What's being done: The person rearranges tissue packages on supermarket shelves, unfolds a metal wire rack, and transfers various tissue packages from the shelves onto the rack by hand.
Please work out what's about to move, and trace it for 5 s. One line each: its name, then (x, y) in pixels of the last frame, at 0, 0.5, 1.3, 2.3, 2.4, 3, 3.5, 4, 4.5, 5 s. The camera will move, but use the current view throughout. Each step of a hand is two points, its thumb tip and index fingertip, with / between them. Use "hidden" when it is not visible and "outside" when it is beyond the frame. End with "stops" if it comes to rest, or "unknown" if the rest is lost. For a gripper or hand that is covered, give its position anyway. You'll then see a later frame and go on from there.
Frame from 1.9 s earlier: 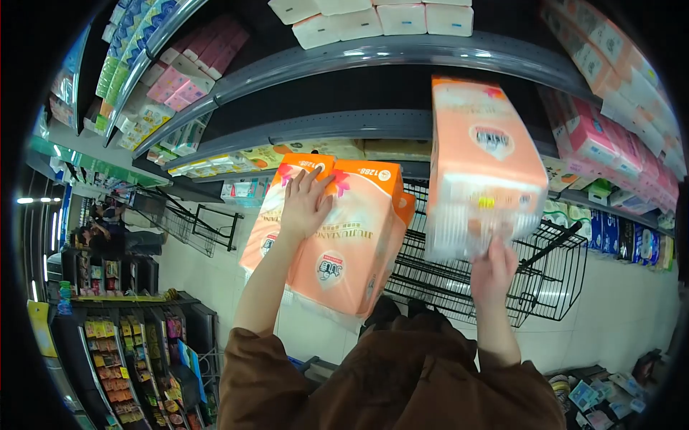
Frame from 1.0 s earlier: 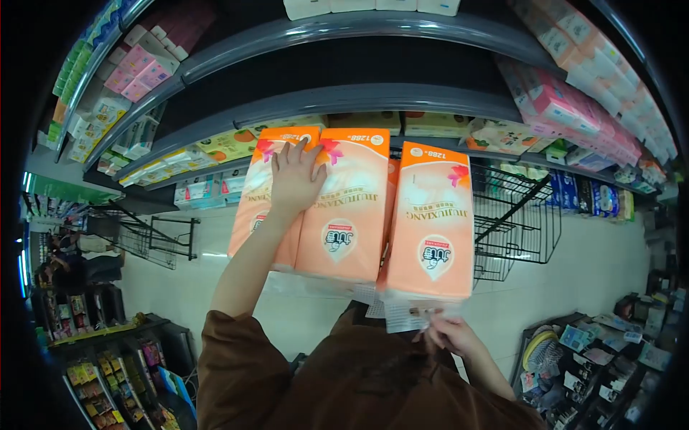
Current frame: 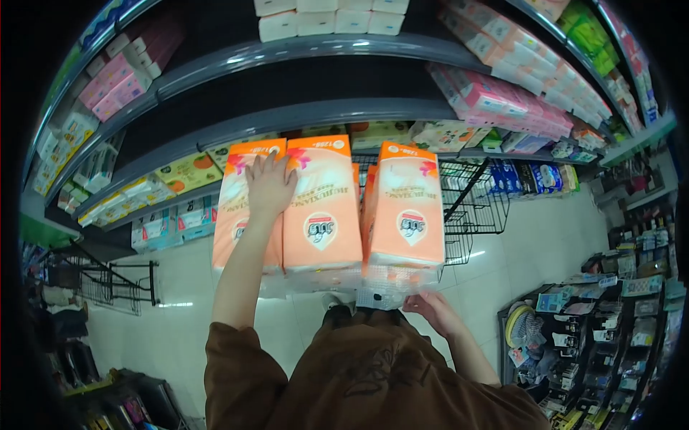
left hand: (294, 173)/(285, 156) (295, 174)/(283, 156) (354, 226)/(339, 202) (324, 373)/(321, 372) (304, 360)/(302, 356) (293, 405)/(297, 406) (169, 353)/(184, 349) unknown
right hand: (423, 292)/(410, 298) (474, 252)/(478, 248) (490, 201)/(500, 200) (434, 280)/(437, 280) (406, 296)/(407, 296) (342, 313)/(346, 310) (281, 294)/(285, 294) (319, 357)/(318, 358) (264, 372)/(272, 372) (284, 395)/(285, 393)

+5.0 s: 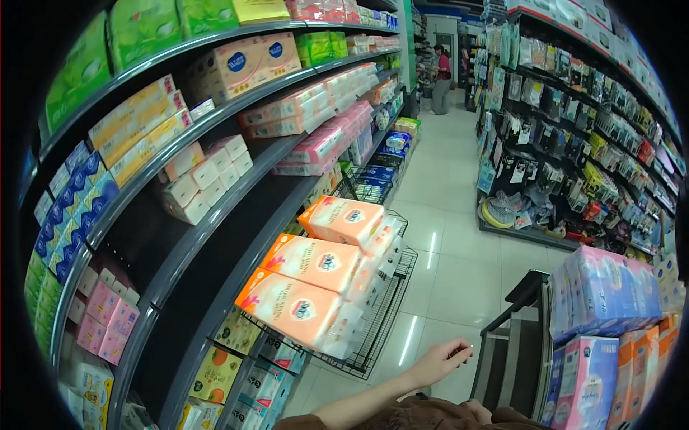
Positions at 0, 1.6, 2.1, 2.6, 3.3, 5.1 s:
black metal wire rack: (371, 312) (371, 312) (396, 189) (396, 185) (419, 178) (406, 161)
left hand: (467, 352)/(467, 357) (410, 163)/(401, 155) (383, 165)/(373, 172) (372, 164)/(377, 183) (415, 174)/(418, 178) (409, 155)/(411, 163)
right hand: (457, 408)/(456, 409) (506, 255)/(506, 262) (500, 216)/(499, 219) (487, 194)/(486, 197) (460, 156)/(460, 160) (420, 145)/(421, 145)

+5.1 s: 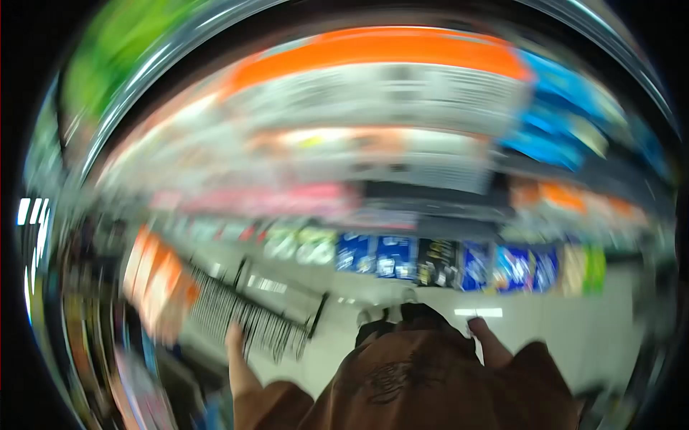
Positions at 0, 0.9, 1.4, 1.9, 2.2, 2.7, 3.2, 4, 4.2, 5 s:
black metal wire rack: (248, 314) (279, 359) (339, 383) (420, 383) (463, 389) (515, 400) (555, 382) (546, 374) (549, 374) (568, 384)
left hand: (233, 320)/(236, 322) (310, 359)/(313, 365) (377, 374)/(375, 376) (463, 366)/(458, 369) (505, 369)/(498, 372) (548, 378)/(543, 380) (584, 360)/(577, 363) (510, 378)/(503, 368) (527, 372)/(517, 367) (597, 365)/(595, 356)
right hand: (469, 327)/(471, 328) (430, 331)/(426, 329) (413, 379)/(391, 379) (486, 361)/(477, 359) (521, 362)/(517, 360) (563, 374)/(563, 371) (592, 357)/(592, 352) (598, 356)/(599, 353) (596, 356)/(598, 353) (593, 344)/(592, 340)

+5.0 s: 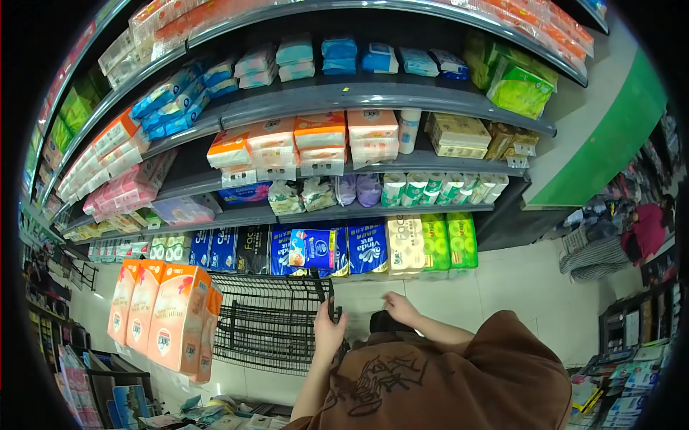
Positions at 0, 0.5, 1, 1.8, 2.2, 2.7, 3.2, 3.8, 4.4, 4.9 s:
black metal wire rack: (267, 320) (266, 322) (266, 320) (273, 315) (284, 317) (285, 326) (288, 323) (325, 323) stops
yellow tissue pack: (460, 130) (460, 130) (460, 130) (460, 130) (465, 134) (465, 136) (457, 168) (387, 271) (283, 315) (281, 312)
left hand: (345, 314)/(332, 299) (344, 313)/(335, 303) (340, 315)/(334, 304) (344, 278)/(328, 280) (326, 267)/(305, 284) (328, 272)/(309, 287) (356, 279)/(340, 290) (374, 297)/(367, 288) (288, 334)/(282, 330) (316, 321)/(286, 332)
right hand: (388, 304)/(385, 298) (415, 321)/(417, 323) (400, 318)/(397, 318) (450, 208)/(447, 209) (463, 131)/(459, 138) (471, 139)/(464, 140) (471, 171)/(458, 176) (407, 247)/(390, 256) (424, 224)/(417, 228) (464, 157)/(460, 167)

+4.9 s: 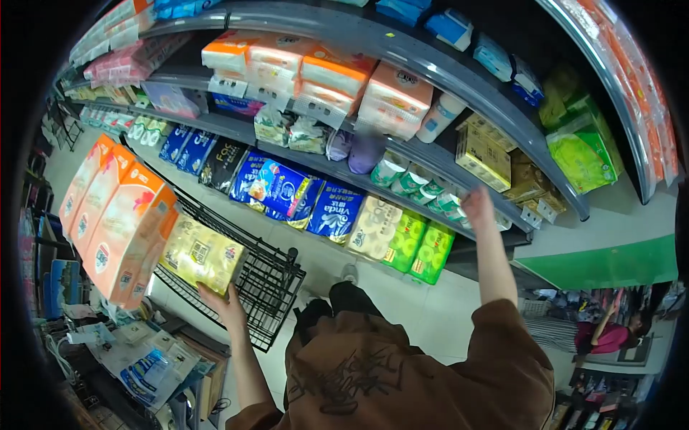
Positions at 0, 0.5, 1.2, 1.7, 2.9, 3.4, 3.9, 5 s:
yellow tissue pack: (201, 255) (201, 256) (214, 273) stops
yellow tissue pack: (483, 159) (482, 153) (387, 238) (193, 275) (199, 245) stops
left hand: (229, 283)/(196, 281) (237, 291)/(203, 280) (279, 297)/(267, 277) (204, 303)/(180, 296) (364, 248)/(358, 238) (396, 237)/(396, 229) (398, 247)/(400, 239) (412, 260)/(395, 252)
right hand: (483, 183)/(473, 189) (488, 160)/(485, 163) (429, 256)/(418, 250) (314, 272)/(315, 282) (501, 121)/(495, 120) (506, 128)/(499, 125) (519, 142)/(514, 139) (514, 133)/(504, 129)

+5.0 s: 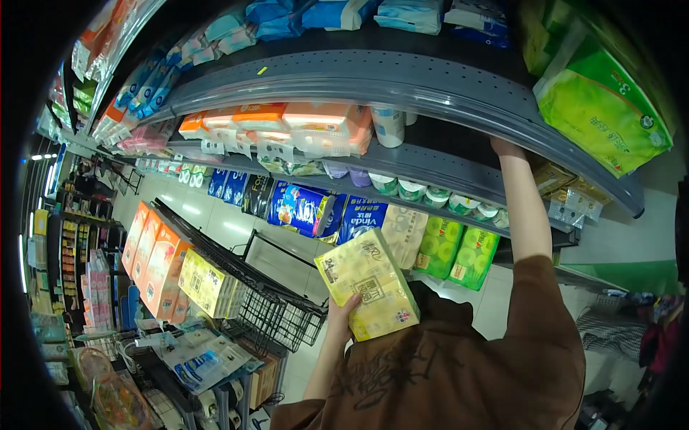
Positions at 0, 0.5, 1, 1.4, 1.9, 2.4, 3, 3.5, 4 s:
yellow tissue pack: (367, 285) (365, 289) (380, 285) (379, 283) (380, 274) hidden hidden hidden (307, 288)
yellow tissue pack: hidden hidden hidden hidden (464, 169) (392, 268) (360, 267) (374, 282) (325, 309)
yellow tissue pack: hidden hidden hidden hidden hidden hidden hidden (466, 157) (360, 314)
left hand: (358, 295)/(351, 283) (354, 301)/(352, 291) (372, 293)/(364, 280) (369, 291)/(363, 280) (367, 280)/(363, 271) (373, 264)/(370, 253) (346, 271)/(346, 263) (351, 276)/(354, 268) (302, 294)/(314, 285)
right hand: (499, 99)/(488, 97) (500, 100)/(482, 99) (499, 114)/(486, 118) (501, 106)/(492, 99) (489, 193)/(489, 203) (458, 194)/(459, 208) (493, 111)/(482, 113) (490, 172)/(470, 185) (398, 295)/(407, 311)

